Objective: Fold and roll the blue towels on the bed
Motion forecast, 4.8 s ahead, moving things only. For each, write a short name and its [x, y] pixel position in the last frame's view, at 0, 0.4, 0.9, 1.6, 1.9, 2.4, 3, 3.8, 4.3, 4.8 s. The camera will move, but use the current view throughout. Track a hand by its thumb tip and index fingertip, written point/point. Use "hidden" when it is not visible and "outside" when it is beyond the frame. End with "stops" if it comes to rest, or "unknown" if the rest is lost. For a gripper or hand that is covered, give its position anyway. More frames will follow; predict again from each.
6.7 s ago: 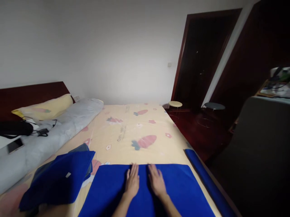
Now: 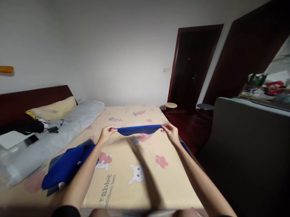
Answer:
blue towel: [139, 130] [143, 170] [143, 179] [143, 178] [143, 178] [143, 176] [142, 178] [142, 179] [142, 177] [141, 176]
left hand: [117, 131]/[116, 130] [120, 194]/[121, 194] [116, 209]/[121, 206] [134, 197]/[136, 184] [128, 199]/[130, 186] [138, 192]/[141, 180] [129, 198]/[131, 186] [130, 216]/[130, 183] [141, 199]/[141, 175] [121, 184]/[124, 174]
right hand: [162, 126]/[162, 127] [168, 186]/[168, 189] [172, 206]/[170, 204] [150, 198]/[150, 186] [158, 199]/[158, 186] [143, 192]/[141, 180] [156, 194]/[156, 182] [160, 212]/[158, 183] [145, 192]/[143, 175] [155, 182]/[155, 171]

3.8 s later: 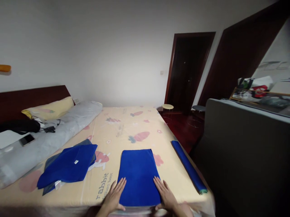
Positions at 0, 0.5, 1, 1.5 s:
blue towel: [139, 177] [139, 174] [138, 173] [139, 164]
left hand: [126, 212]/[127, 180] [137, 195]/[137, 173] [118, 182]/[121, 172] [134, 162]/[136, 154]
right hand: [155, 207]/[153, 180] [141, 188]/[140, 173] [151, 179]/[151, 168] [138, 167]/[135, 158]

